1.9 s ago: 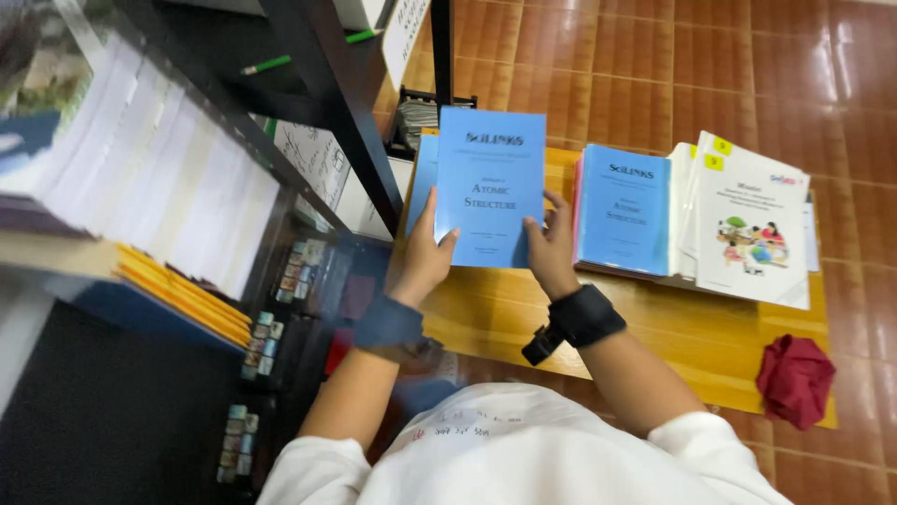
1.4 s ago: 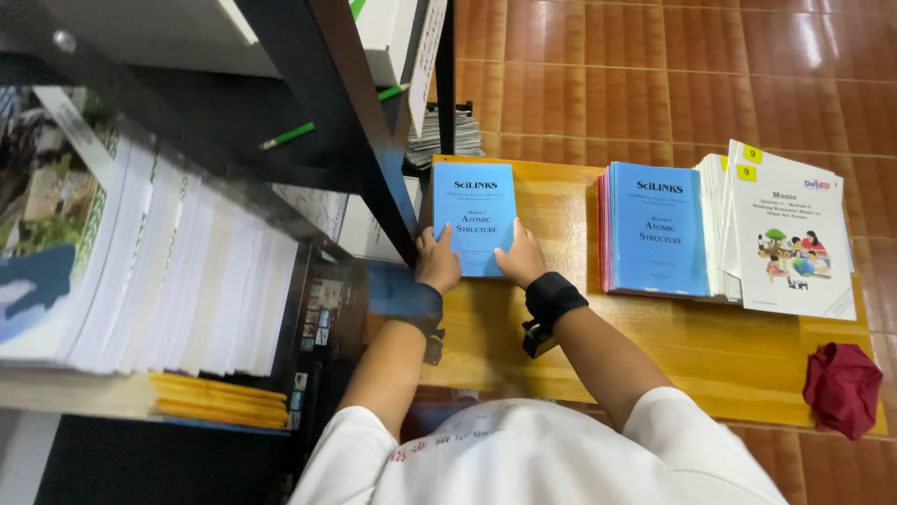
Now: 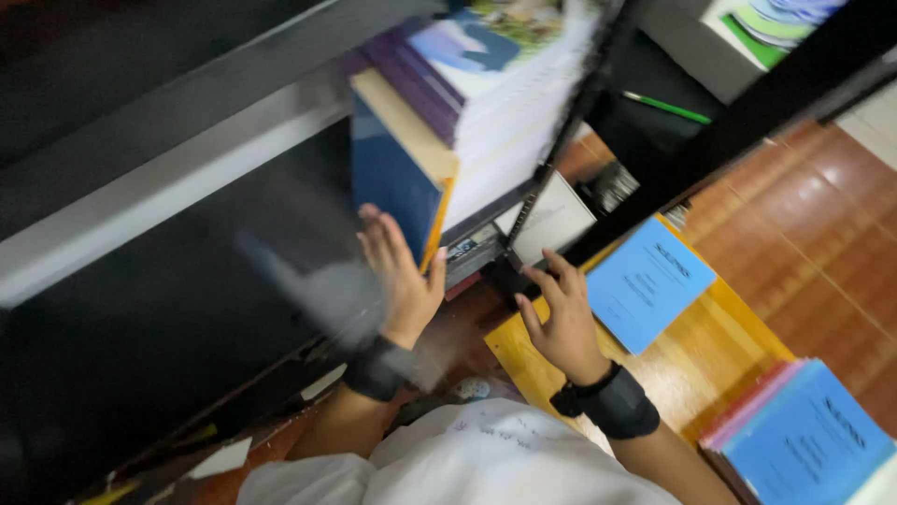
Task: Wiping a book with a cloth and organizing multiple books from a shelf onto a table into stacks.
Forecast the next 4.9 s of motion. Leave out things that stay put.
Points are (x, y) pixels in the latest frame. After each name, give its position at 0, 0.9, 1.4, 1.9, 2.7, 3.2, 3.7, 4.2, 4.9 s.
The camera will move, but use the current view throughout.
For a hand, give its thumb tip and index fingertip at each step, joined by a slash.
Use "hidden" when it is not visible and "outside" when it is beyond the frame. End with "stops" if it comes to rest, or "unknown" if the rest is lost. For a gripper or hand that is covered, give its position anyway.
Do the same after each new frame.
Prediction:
blue SciLINKS Atomic Structure book: (392, 180) (424, 279) (756, 392) (786, 420) (763, 390) (744, 295) (649, 285) (640, 285) (653, 269)
left hand: (441, 247)/(382, 211) (449, 360)/(440, 326) (677, 425)/(691, 371) (724, 416)/(731, 336) (698, 387)/(702, 310) (685, 299)/(686, 248) (628, 305)/(623, 254) (618, 304)/(614, 258) (604, 288)/(608, 243)
right hand: (519, 297)/(528, 269) (595, 370)/(625, 329) (791, 499)/outside outside (762, 479)/(857, 470) (760, 352)/(824, 346) (655, 321)/(691, 318) (634, 321)/(675, 317) (649, 331)/(706, 324)

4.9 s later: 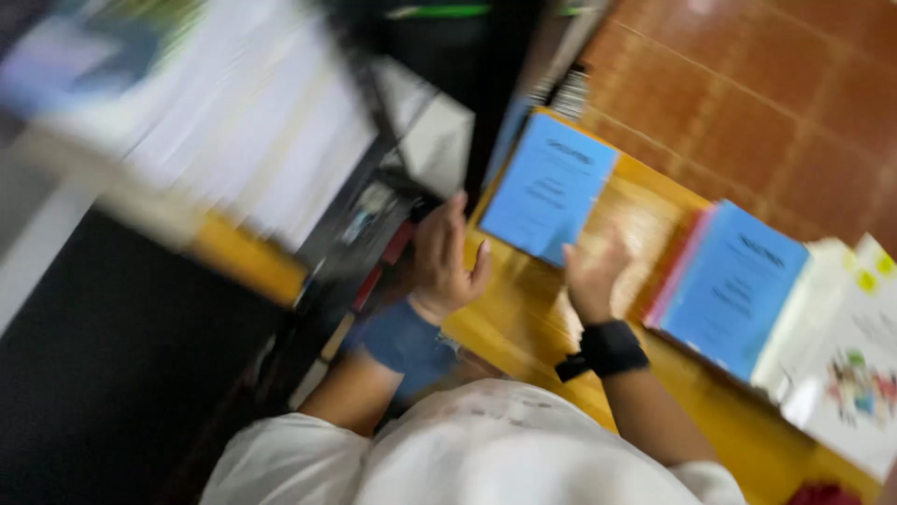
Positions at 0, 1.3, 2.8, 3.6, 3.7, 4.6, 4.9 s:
blue SciLINKS Atomic Structure book with a scuffed cover: hidden (326, 353) (815, 421) (597, 214) (578, 203) (560, 191) (559, 190)
left hand: (483, 244)/(457, 205) (347, 389)/(304, 354) (713, 421)/(715, 313) (567, 264)/(554, 206) (556, 260)/(543, 198) (530, 257)/(534, 191) (527, 256)/(532, 192)
right hand: (566, 249)/(616, 223) (533, 387)/(526, 372) (823, 472)/outside (627, 244)/(657, 216) (597, 229)/(635, 205) (560, 227)/(606, 204) (559, 228)/(602, 206)

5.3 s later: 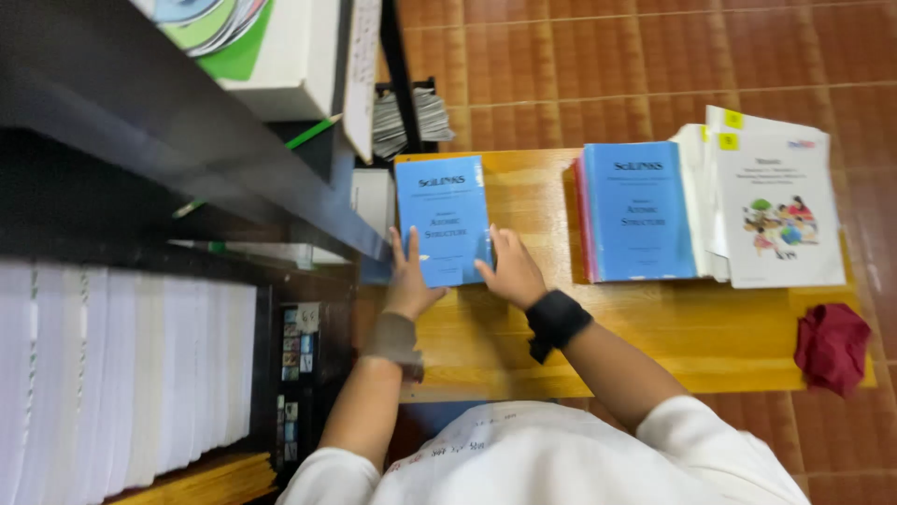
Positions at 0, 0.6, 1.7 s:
dark red cloth: (833, 348) (833, 348) (798, 315)
left hand: (448, 293)/(411, 229) (518, 273)/(482, 221) (613, 245)/(573, 221)
right hand: (480, 263)/(502, 223) (726, 318)/(737, 305) (792, 327)/(813, 304)

